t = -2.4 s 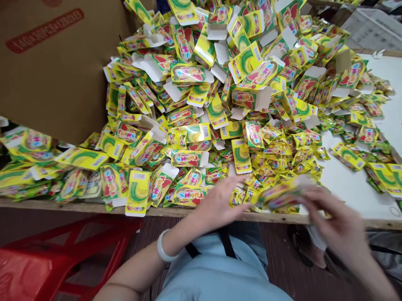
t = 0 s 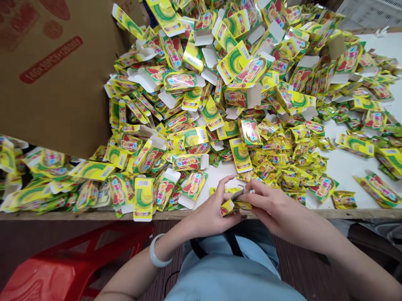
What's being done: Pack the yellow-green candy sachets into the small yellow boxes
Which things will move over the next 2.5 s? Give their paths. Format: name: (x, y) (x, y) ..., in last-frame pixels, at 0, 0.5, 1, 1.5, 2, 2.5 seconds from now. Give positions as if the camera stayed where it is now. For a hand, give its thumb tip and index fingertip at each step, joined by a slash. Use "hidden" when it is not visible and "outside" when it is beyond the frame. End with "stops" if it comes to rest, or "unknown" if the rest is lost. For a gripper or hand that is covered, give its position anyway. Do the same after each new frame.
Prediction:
small yellow box: (230, 201) (236, 213) (294, 194) (365, 170) stops
yellow-green candy sachets: hidden hidden (234, 199) (223, 201) (229, 181) (248, 191)
left hand: (242, 216)/(237, 176) (245, 231)/(245, 184) (225, 161)/(232, 146) (219, 162)/(220, 160) (224, 183)/(234, 183) (212, 178)/(214, 166)
right hand: (252, 206)/(236, 208) (252, 225)/(243, 231) (315, 178)/(317, 167) (222, 198)/(226, 197) (236, 182)/(242, 177) (245, 196)/(241, 192)

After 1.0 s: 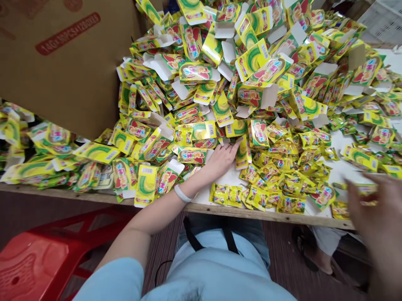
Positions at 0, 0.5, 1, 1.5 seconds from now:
small yellow box: (300, 195) (374, 180) stops
yellow-green candy sachets: (234, 196) (223, 197) (232, 177) (249, 190)
left hand: (229, 158)/(238, 144) (225, 158)/(225, 156) (229, 178)/(237, 179) (216, 173)/(218, 161)
right hand: (319, 183)/(322, 173) (223, 193)/(227, 193) (240, 179)/(246, 174) (246, 194)/(243, 190)

